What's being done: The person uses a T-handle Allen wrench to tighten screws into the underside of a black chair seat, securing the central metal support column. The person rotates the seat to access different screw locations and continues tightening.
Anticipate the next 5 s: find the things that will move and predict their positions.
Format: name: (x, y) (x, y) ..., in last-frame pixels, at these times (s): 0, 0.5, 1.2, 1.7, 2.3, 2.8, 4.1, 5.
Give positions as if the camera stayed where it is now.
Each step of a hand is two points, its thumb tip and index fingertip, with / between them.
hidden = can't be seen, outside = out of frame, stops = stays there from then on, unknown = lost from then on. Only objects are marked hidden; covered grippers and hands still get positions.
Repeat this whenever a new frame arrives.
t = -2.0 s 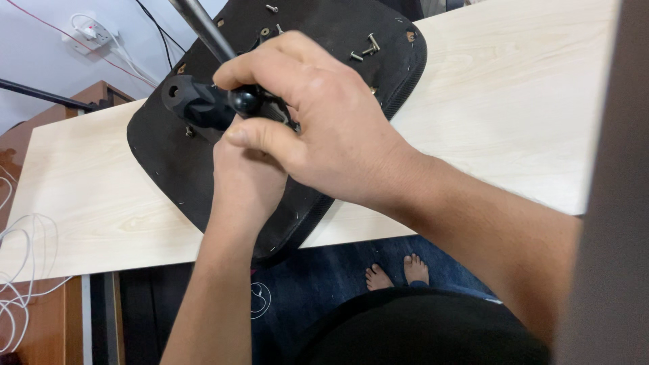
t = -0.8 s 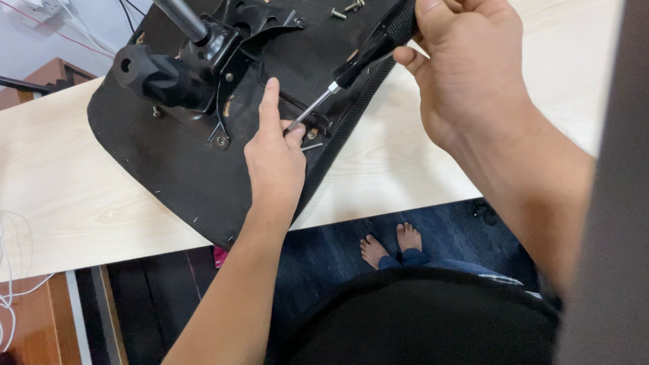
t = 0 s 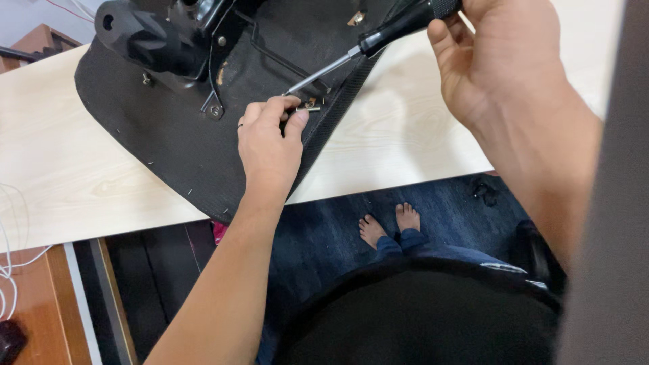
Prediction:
black-handled screwdriver: (383, 36) (395, 34) (391, 29) (386, 24) (375, 16) (363, 26) (260, 26) (272, 5)
black chair seat with support column: (233, 63) (233, 63) (234, 70) (226, 76) (227, 78) (227, 81) (268, 67) (268, 67)
silver screw: (309, 109) (300, 92) (300, 92) (300, 92) (300, 92) (300, 92) hidden hidden
left hand: (302, 115)/(295, 104) (293, 115)/(245, 85) (289, 186)/(278, 124) (247, 200)/(238, 136) (254, 200)/(238, 138) (254, 200)/(237, 145) (323, 73)/(317, 54) (309, 39)/(283, 17)
right hand: outside outside outside outside outside outside (251, 41)/outside (282, 11)/outside

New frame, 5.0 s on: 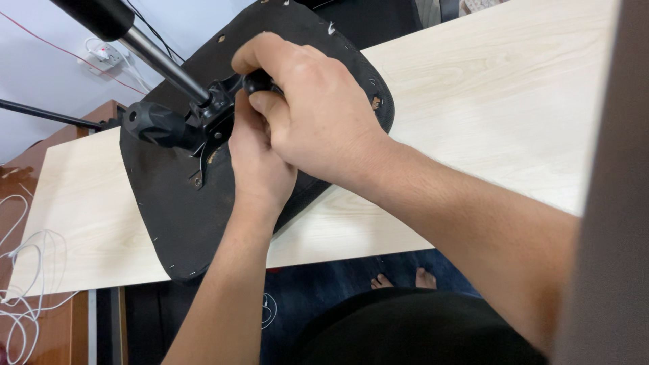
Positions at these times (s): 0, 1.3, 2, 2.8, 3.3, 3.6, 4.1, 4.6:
black-handled screwdriver: (260, 84) (274, 99) (268, 95) (270, 89) (258, 87) (275, 81) (269, 85) (257, 87)
left hand: (293, 106)/(275, 89) (291, 120)/(279, 110) (301, 108)/(284, 96) (285, 108)/(268, 103) (294, 106)/(275, 95) (299, 108)/(278, 91) (286, 115)/(273, 99) (289, 112)/(276, 106)
right hand: (262, 91)/(240, 65) (258, 107)/(248, 97) (261, 101)/(246, 85) (248, 102)/(243, 66) (266, 93)/(238, 66) (249, 98)/(250, 67) (255, 99)/(247, 71) (264, 99)/(247, 71)

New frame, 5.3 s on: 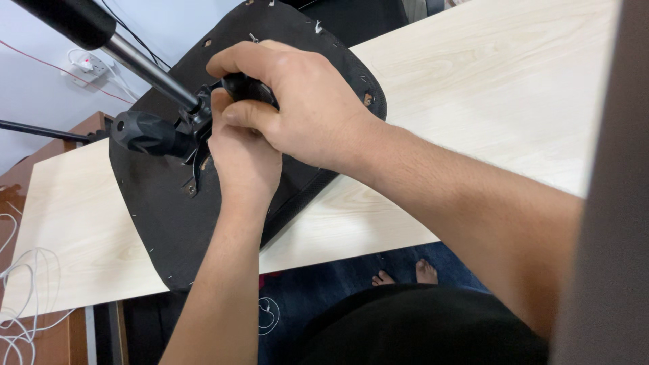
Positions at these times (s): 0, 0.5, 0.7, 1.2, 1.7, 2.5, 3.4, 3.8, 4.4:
black-handled screwdriver: (251, 90) (251, 85) (261, 85) (255, 87) (251, 90) (235, 93) (252, 93) (238, 91) (248, 88)
left hand: (274, 103)/(252, 97) (273, 108)/(261, 106) (285, 106)/(267, 103) (278, 107)/(266, 108) (284, 115)/(277, 107) (280, 113)/(271, 100) (275, 124)/(268, 111) (281, 125)/(277, 114) (283, 120)/(284, 121)
right hand: (233, 106)/(221, 68) (250, 101)/(234, 70) (244, 100)/(234, 73) (233, 104)/(228, 70) (236, 97)/(227, 70) (243, 94)/(219, 71) (229, 107)/(224, 74) (242, 97)/(219, 67) (237, 99)/(219, 64)

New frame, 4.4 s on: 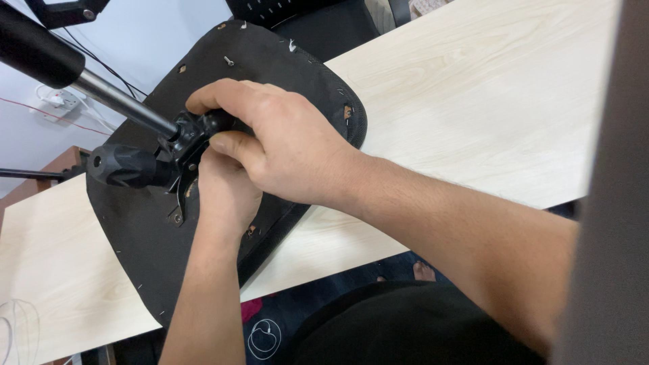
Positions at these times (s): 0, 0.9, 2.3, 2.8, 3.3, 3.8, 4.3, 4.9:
left hand: (264, 147)/(265, 148) (269, 145)/(265, 145) (268, 143)/(262, 136) (262, 148)/(259, 139) (265, 149)/(264, 150) (262, 148)/(255, 145) (261, 150)/(255, 150) (263, 145)/(253, 135)
right hand: (215, 138)/(193, 105) (221, 137)/(200, 131) (233, 124)/(198, 103) (229, 124)/(197, 108) (222, 138)/(195, 129) (217, 140)/(193, 116) (216, 140)/(192, 118) (227, 124)/(203, 100)

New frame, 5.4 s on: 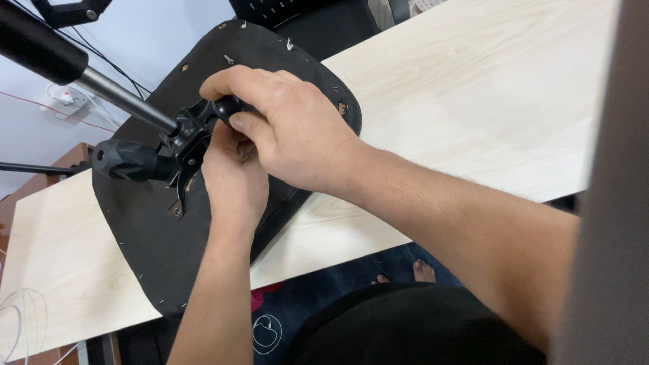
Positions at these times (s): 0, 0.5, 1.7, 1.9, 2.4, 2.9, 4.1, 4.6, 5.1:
black-handled screwdriver: (231, 107) (230, 108) (240, 120) (231, 124) (233, 119) stops
left hand: (262, 132)/(256, 124) (269, 130)/(257, 119) (269, 128)/(255, 123) (272, 125)/(255, 121) (272, 121)/(254, 115) (270, 125)/(254, 116) stops
right hand: (237, 113)/(209, 92) (233, 121)/(205, 91) (229, 131)/(211, 108) (230, 127)/(212, 114) (233, 123)/(214, 105) (238, 122)/(213, 103) (227, 130)/(215, 107) (229, 126)/(212, 104) (234, 131)/(210, 100)

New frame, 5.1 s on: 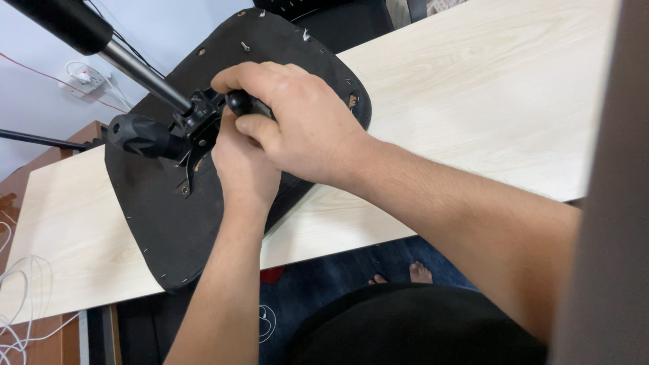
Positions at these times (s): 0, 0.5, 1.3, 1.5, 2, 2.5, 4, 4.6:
left hand: (277, 115)/(261, 111) (280, 120)/(266, 118) (277, 122)/(253, 105) (283, 128)/(265, 115) (275, 124)/(261, 112) stops
right hand: (245, 117)/(223, 84) (246, 113)/(215, 91) (231, 128)/(215, 94) (238, 124)/(213, 101) (241, 116)/(221, 87) (241, 113)/(223, 91) (248, 119)/(225, 87) (243, 121)/(217, 94)

